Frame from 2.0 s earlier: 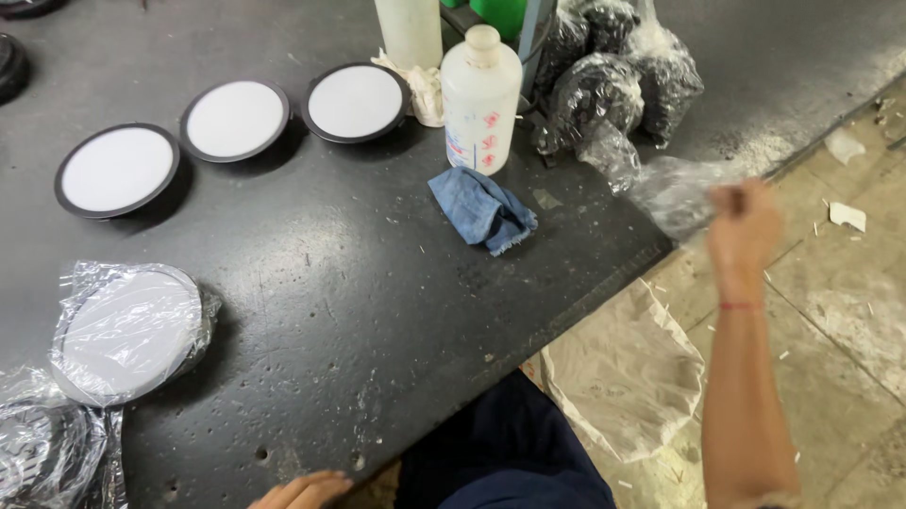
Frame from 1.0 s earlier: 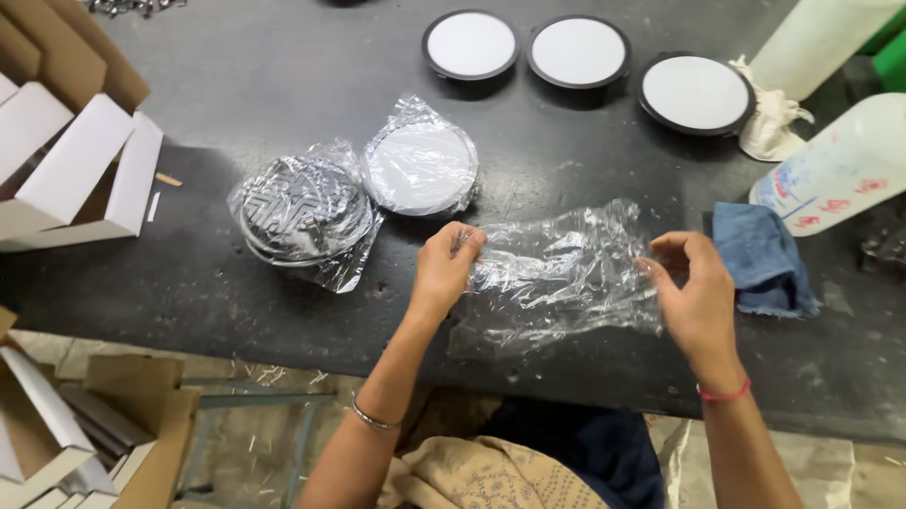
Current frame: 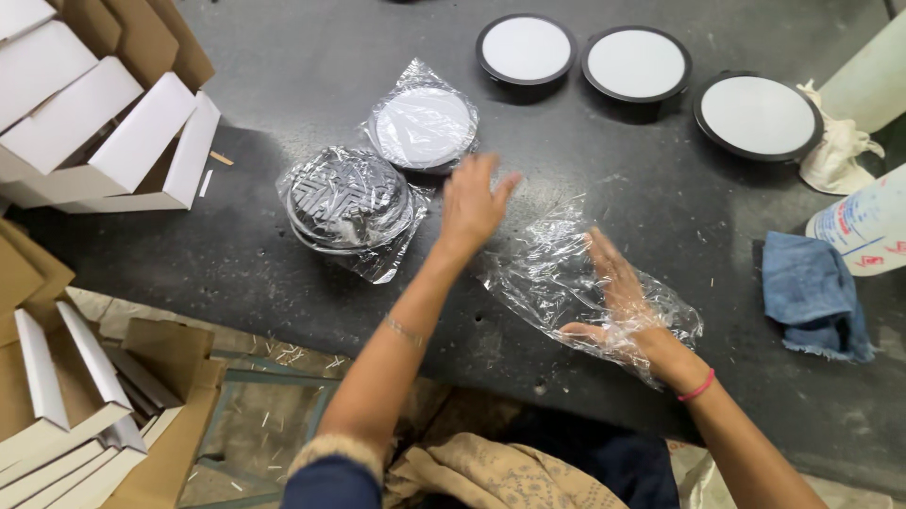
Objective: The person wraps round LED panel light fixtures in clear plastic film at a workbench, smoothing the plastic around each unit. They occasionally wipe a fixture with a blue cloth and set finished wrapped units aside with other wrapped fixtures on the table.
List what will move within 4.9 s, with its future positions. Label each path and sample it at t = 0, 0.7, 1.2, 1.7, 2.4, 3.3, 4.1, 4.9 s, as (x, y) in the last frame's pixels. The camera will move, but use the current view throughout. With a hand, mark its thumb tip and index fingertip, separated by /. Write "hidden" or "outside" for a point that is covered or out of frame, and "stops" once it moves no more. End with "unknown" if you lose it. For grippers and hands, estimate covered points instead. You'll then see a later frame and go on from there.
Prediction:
clear plastic bag: (580, 290) (558, 268) (555, 266) (565, 264) (540, 248) (532, 220) (627, 246) (640, 246)
round black-rimmed LED panel light: (757, 117) (757, 117) (757, 117) (745, 111) (674, 350) (604, 300) (629, 260) (622, 239)
left hand: (514, 180)/(495, 157) (500, 183)/(506, 165) (548, 228)/(532, 187) (554, 221)/(539, 176) (629, 271)/(614, 248) (612, 273)/(622, 262) (679, 328)/(695, 315) (643, 318)/(686, 289)
right hand: (559, 336)/(588, 236) (576, 352)/(614, 236) (743, 195)/(755, 167) (767, 149)/(768, 132) (753, 344)/(730, 331) (659, 333)/(642, 322) (687, 323)/(677, 302) (722, 298)/(726, 288)

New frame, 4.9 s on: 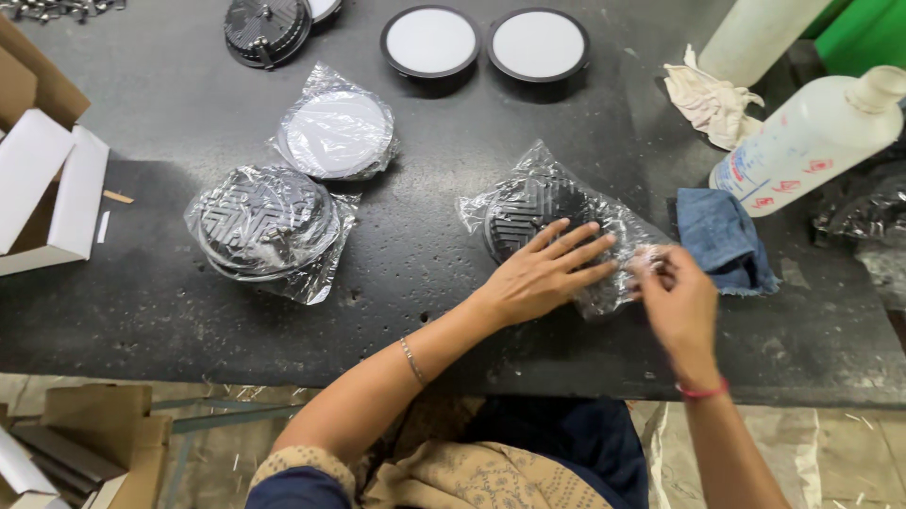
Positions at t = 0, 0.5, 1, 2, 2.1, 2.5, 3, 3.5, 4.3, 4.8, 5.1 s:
clear plastic bag: (563, 226) (556, 304) (537, 363) (526, 369) (533, 372) (530, 387) (523, 382) (534, 392) (545, 416) (535, 317) (516, 280)
round black-rimmed LED panel light: (541, 226) (547, 353) (531, 405) (518, 410) (524, 409) (526, 419) (523, 424) (531, 431) (530, 434) (514, 338) (510, 294)
left hand: (577, 295)/(609, 261) (510, 255)/(530, 269) (498, 306)/(530, 325) (522, 342)/(521, 337) (525, 338)/(525, 336) (533, 373)/(535, 370) (511, 399)/(468, 304) (516, 392)/(515, 382) (520, 384)/(528, 402) (545, 201)/(543, 226) (522, 158)/(526, 154)
right hand: (641, 264)/(645, 254) (630, 284)/(614, 283) (569, 367)/(545, 351) (554, 378)/(537, 360) (555, 369)/(543, 362) (548, 387)/(536, 378) (551, 384)/(521, 366) (559, 397)/(531, 374) (560, 433)/(535, 393) (573, 272)/(547, 260) (542, 220)/(527, 234)

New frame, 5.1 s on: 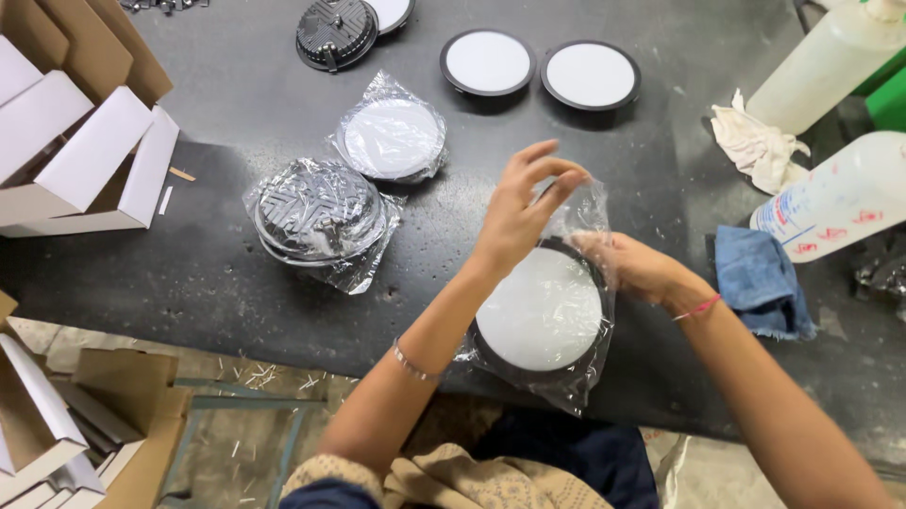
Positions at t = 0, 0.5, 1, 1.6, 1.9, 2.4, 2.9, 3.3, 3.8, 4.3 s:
clear plastic bag: (549, 294) (552, 317) (567, 410) (575, 418) (580, 434) (566, 436) (570, 445) (576, 450) (564, 436) (558, 404)
round black-rimmed LED panel light: (539, 308) (544, 333) (563, 437) (562, 446) (570, 455) (555, 455) (559, 461) (566, 466) (562, 455) (557, 418)
left hand: (574, 176)/(575, 174) (515, 287)/(498, 248) (528, 399)/(518, 343) (585, 376)/(578, 332) (573, 362)/(580, 356) (556, 391)/(578, 374) (541, 401)/(576, 389) (547, 415)/(565, 391) (556, 402)/(556, 369) (512, 343)/(516, 323)
right hand: (578, 240)/(561, 252) (572, 261)/(559, 264) (584, 370)/(568, 363) (583, 389)/(575, 378) (589, 387)/(571, 374) (583, 400)/(560, 380) (581, 400)/(567, 384) (590, 399)/(559, 391) (589, 398)/(567, 386) (599, 380)/(583, 348)

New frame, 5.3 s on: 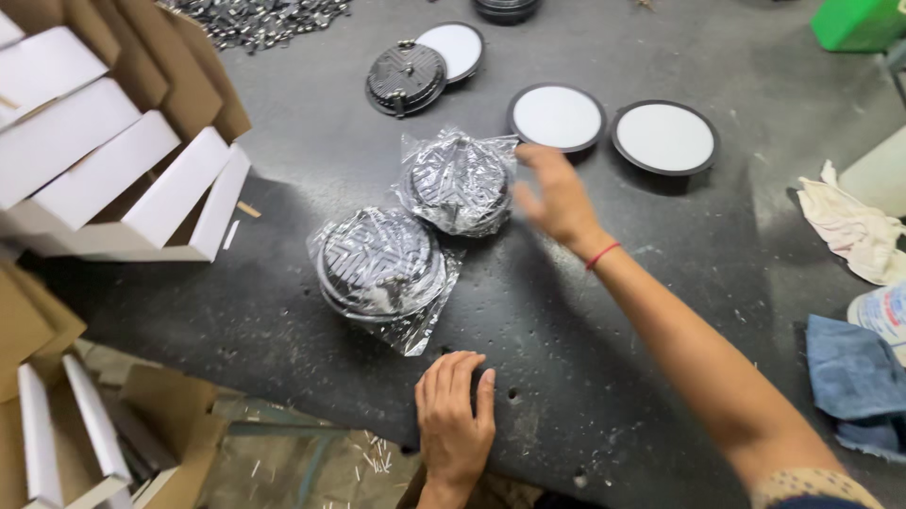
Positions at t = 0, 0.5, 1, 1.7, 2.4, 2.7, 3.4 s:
round black-rimmed LED panel light: (556, 117) (557, 123) (616, 268) (623, 271) stops
round black-rimmed LED panel light: (665, 137) (665, 137) (665, 137) (699, 181) (741, 234) stops
left hand: (488, 374)/(477, 358) (480, 376)/(473, 366) (489, 385)/(477, 370) (481, 381)/(473, 371) (469, 380)/(465, 370) (478, 379)/(476, 378) outside
right hand: (521, 187)/(524, 153) (571, 144)/(587, 142) (689, 260)/(681, 257) (728, 199)/(736, 195) outside outside outside

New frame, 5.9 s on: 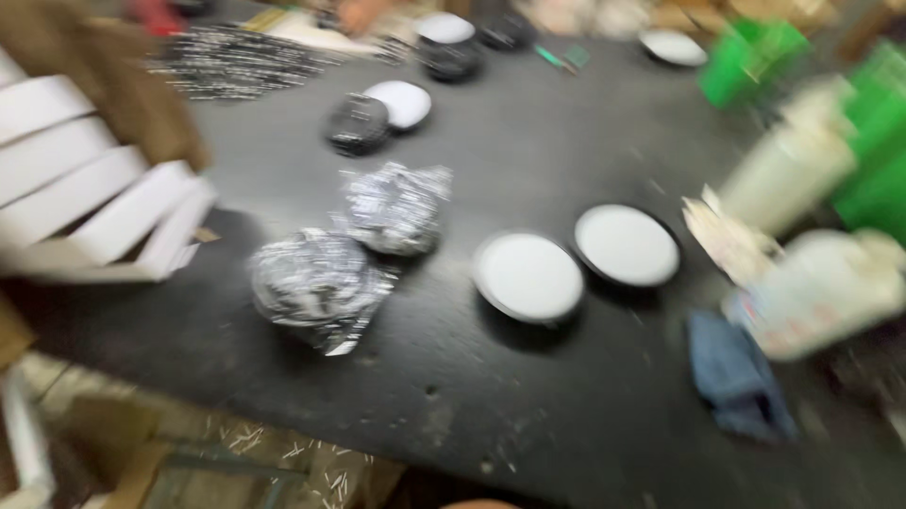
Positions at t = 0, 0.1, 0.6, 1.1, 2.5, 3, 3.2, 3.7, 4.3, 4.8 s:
clear plastic bag: hidden hidden outside outside outside outside outside (625, 456) (612, 434) (680, 448)
clear plastic bag: hidden hidden outside outside (595, 508) outside outside (560, 466) (549, 453) (467, 422)
left hand: (619, 468)/(622, 418) outside/(643, 460) outside outside (639, 457)/(622, 397) (647, 461)/(634, 408) (664, 467)/(649, 408) (579, 390)/(572, 351) (576, 389)/(551, 339) (489, 355)/(477, 341)
right hand: (695, 458)/(708, 477) outside outside outside outside outside outside outside (711, 493)/(724, 436) (796, 482)/(778, 483)

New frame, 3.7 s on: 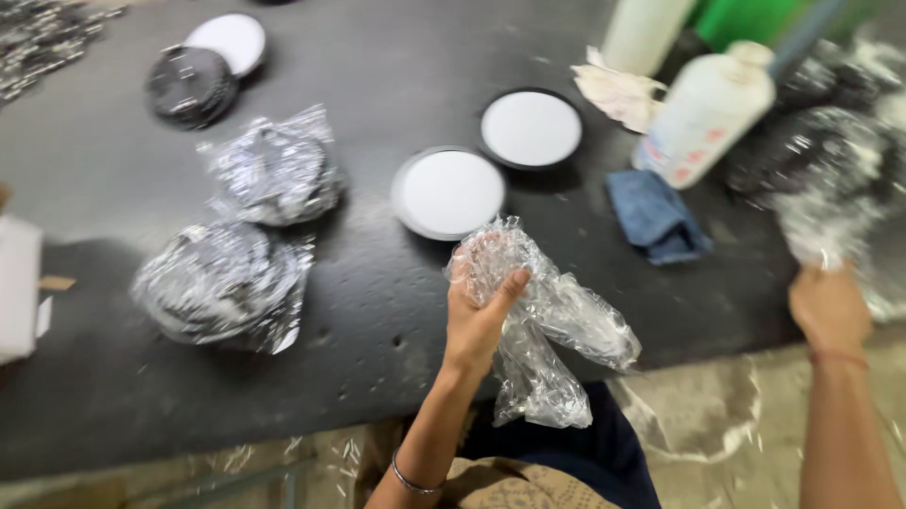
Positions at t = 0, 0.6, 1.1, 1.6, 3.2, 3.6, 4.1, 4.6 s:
clear plastic bag: (578, 314) (561, 300) (619, 289) outside hidden hidden hidden hidden
clear plastic bag: (527, 346) (514, 340) (433, 347) (448, 349) (496, 331) (485, 303) (499, 293) (487, 283)
left hand: (522, 275)/(505, 243) (519, 275)/(482, 239) (431, 278)/(414, 270) (447, 285)/(440, 274) (456, 250)/(498, 231) (419, 267)/(415, 254) (416, 258)/(417, 262) (451, 365)/(417, 308)
right hand: (815, 253)/(838, 267) (651, 313)/(650, 263) (709, 276)/(697, 283) (841, 314)/(833, 310) (660, 250)/(713, 199) (538, 248)/(543, 242) (565, 244)/(574, 242) (548, 239)/(558, 232)

